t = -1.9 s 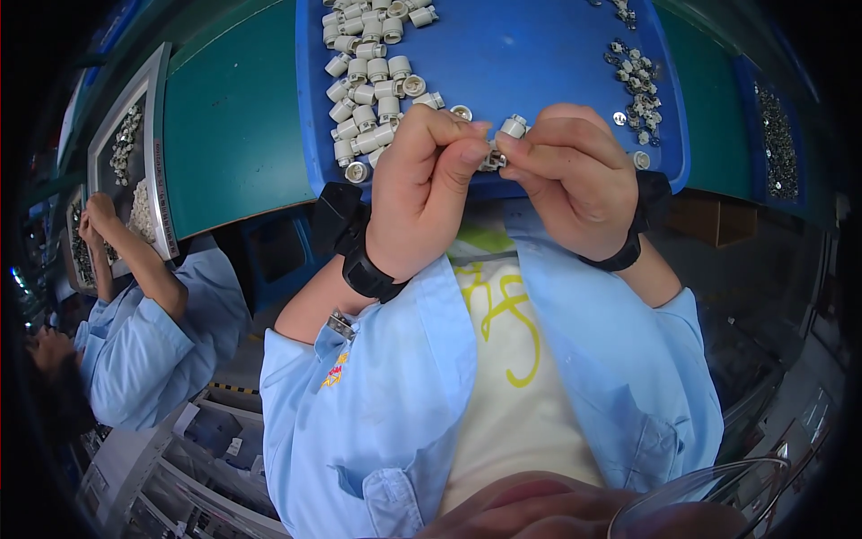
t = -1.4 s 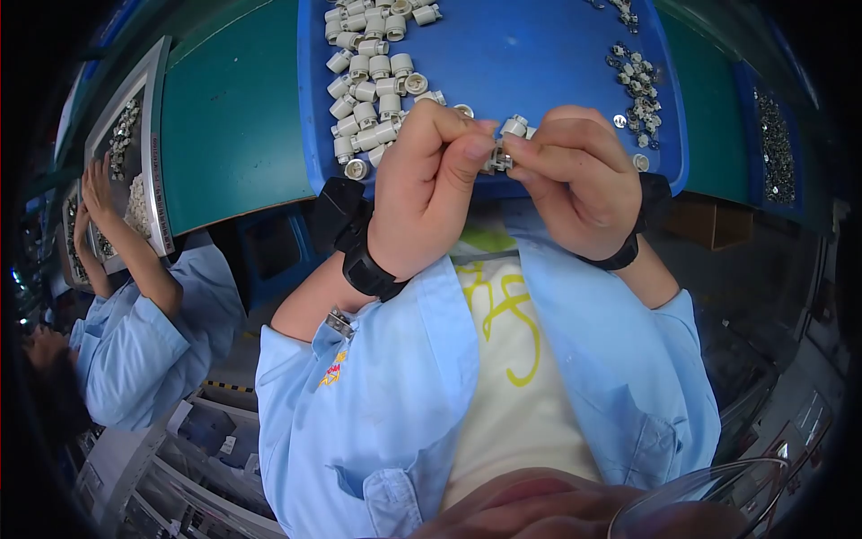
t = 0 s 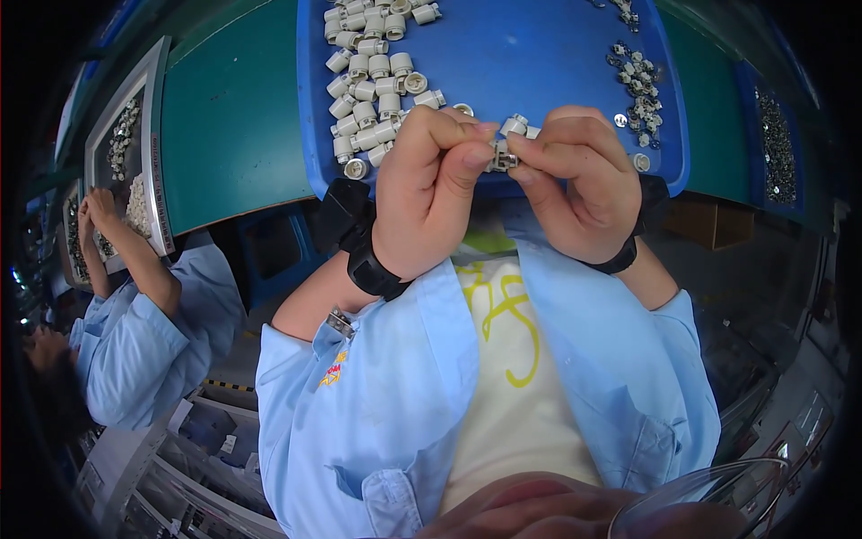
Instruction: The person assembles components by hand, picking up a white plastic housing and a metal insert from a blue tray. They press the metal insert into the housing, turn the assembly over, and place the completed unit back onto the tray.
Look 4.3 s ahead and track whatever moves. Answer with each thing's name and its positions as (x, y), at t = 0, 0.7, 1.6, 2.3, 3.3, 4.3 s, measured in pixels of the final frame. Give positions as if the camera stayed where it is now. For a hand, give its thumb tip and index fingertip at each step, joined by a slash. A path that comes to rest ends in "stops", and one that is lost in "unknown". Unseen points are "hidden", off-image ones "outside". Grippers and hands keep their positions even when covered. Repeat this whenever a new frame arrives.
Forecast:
white plastic housing: (490, 156) (486, 157) hidden (487, 146) (493, 156) (494, 185)
small metal insert: (506, 159) (501, 161) hidden (514, 154) (514, 156) (512, 190)
left hand: (486, 154)/(473, 149) (480, 152)/(471, 146) (498, 166)/(488, 161) (484, 157)/(479, 122) (483, 156)/(478, 141) (493, 186)/(493, 169)
right hand: (519, 167)/(517, 144) (506, 178)/(511, 157) (500, 186)/(507, 149) (504, 185)/(504, 130) (503, 175)/(505, 167) (514, 206)/(521, 182)

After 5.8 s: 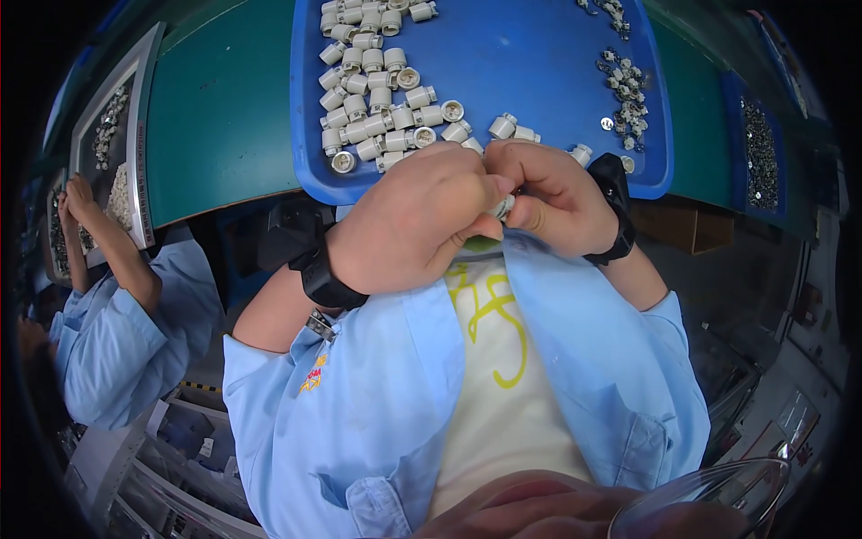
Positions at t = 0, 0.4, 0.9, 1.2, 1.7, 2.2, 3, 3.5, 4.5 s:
white plastic housing: (498, 206) (475, 164) (469, 164) (468, 156) (467, 144) (459, 145) (459, 148) (457, 142) (463, 157)
small metal insert: (508, 208) (499, 163) (486, 152) (485, 145) (481, 135) (478, 139) (476, 143) (474, 139) (478, 154)
left hand: (495, 225)/(497, 195) (484, 190)/(461, 151) (487, 197)/(452, 160) (482, 180)/(453, 153) (475, 164)/(452, 141) (463, 160)/(446, 136) (461, 169)/(439, 147) (461, 166)/(435, 142) (470, 179)/(448, 154)
right hand: (514, 218)/(503, 199) (509, 198)/(484, 165) (503, 162)/(474, 142) (498, 148)/(474, 143) (497, 126)/(483, 131) (492, 145)/(470, 135) (481, 157)/(481, 133) (481, 161)/(481, 129) (486, 168)/(474, 139)

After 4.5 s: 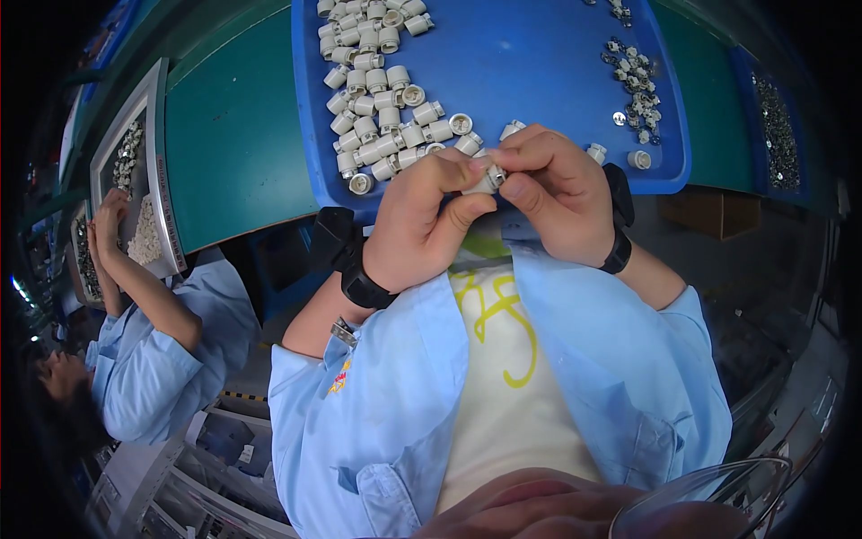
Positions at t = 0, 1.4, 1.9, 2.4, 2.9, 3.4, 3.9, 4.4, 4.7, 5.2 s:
white plastic housing: (482, 181) (484, 200) (482, 198) (475, 184) (479, 190) (477, 180) (484, 182) (490, 181) (481, 158) (481, 151)
small metal insert: (497, 177) (501, 185) (492, 179) (498, 184) (501, 185) (501, 179) (505, 175) (508, 177) (499, 152) (504, 146)
left hand: (491, 203)/(467, 179) (507, 250)/(460, 190) (511, 252)/(452, 184) (484, 207)/(471, 161) (484, 207)/(476, 170) (476, 196)/(475, 162) (488, 195)/(482, 167) (494, 190)/(489, 169) (488, 165)/(482, 149) (484, 162)/(478, 140)
right hand: (506, 191)/(492, 162) (525, 169)/(487, 168) (518, 161)/(482, 163) (521, 184)/(496, 153) (510, 208)/(501, 183) (518, 205)/(503, 170) (504, 194)/(499, 172) (514, 176)/(501, 167) (512, 147)/(496, 146) (554, 125)/(519, 130)

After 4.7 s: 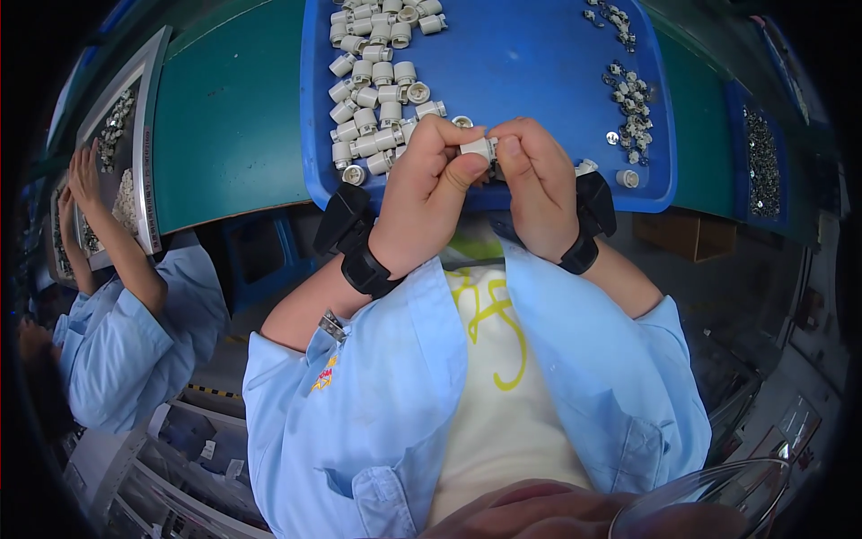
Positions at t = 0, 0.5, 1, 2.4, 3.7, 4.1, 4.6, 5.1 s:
white plastic housing: (475, 151) (477, 144) (480, 165) (481, 162) (466, 163) (467, 168) stops
small metal insert: (493, 147) (499, 141) hidden (490, 161) (472, 164) (473, 168) stops
left hand: (481, 158)/(477, 143) (480, 154)/(475, 134) (470, 145)/(475, 153) (459, 129)/(467, 128) (448, 132)/(459, 142) (448, 134)/(461, 147) (451, 136)/(464, 148) (455, 140)/(466, 150)
right hand: (506, 143)/(490, 142) (550, 124)/(515, 128) (499, 152)/(507, 166) (506, 177)/(495, 141) (544, 140)/(551, 93) (601, 92)/(605, 42) (553, 125)/(556, 80) (558, 128)/(646, 39)

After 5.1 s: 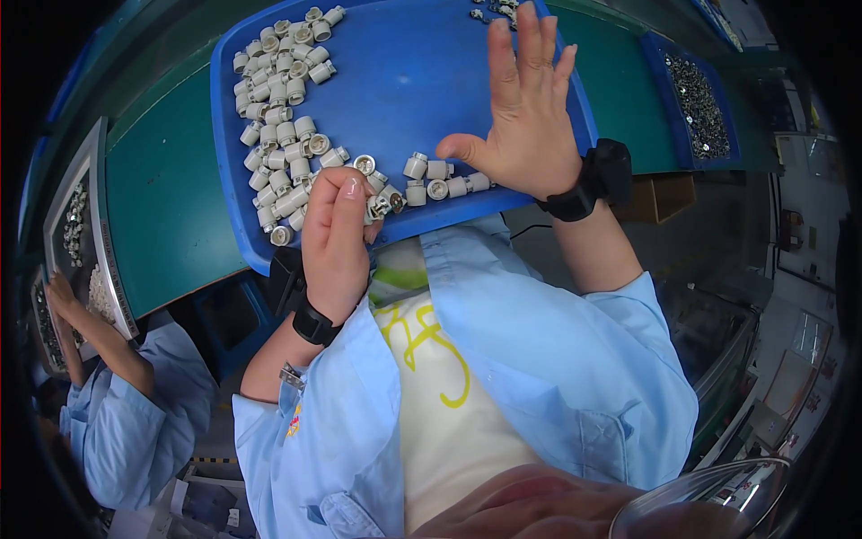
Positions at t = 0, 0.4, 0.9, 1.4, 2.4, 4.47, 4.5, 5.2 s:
right hand: (442, 143)/(505, 20) (481, 94)/(508, 27) (605, 60)/(504, 53) (485, 109)/(453, 85) (494, 143)/(479, 109) (495, 177)/(484, 171) (495, 178)/(485, 172) (491, 193)/(506, 176)

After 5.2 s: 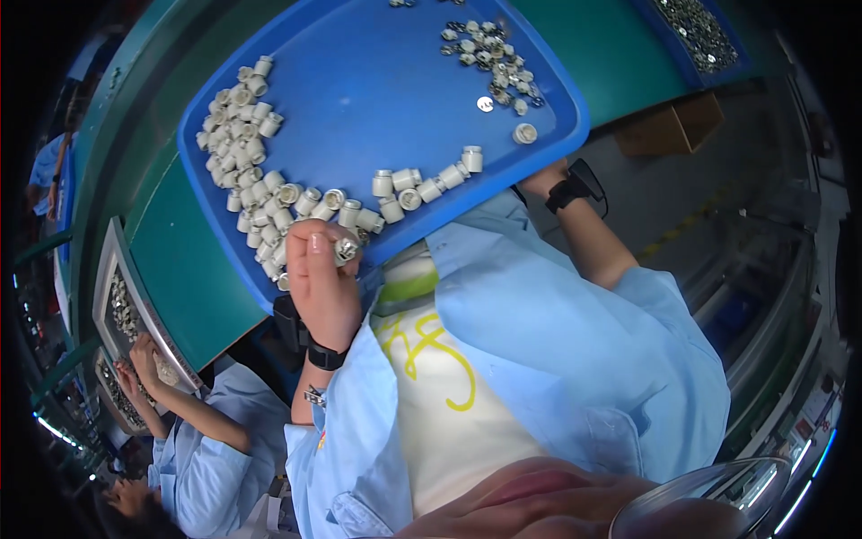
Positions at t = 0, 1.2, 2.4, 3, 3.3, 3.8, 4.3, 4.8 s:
small metal insert: (347, 249) (346, 255) (351, 255) (353, 252) (350, 246) (361, 243) (365, 246) (375, 246)
right hand: (504, 168)/(516, 145) (525, 157)/(530, 153) (540, 143)/(533, 141) (518, 170)/(517, 159) (512, 229)/(524, 233) (387, 269)/(348, 225) (389, 268)/(357, 230) (392, 250)/(384, 238)

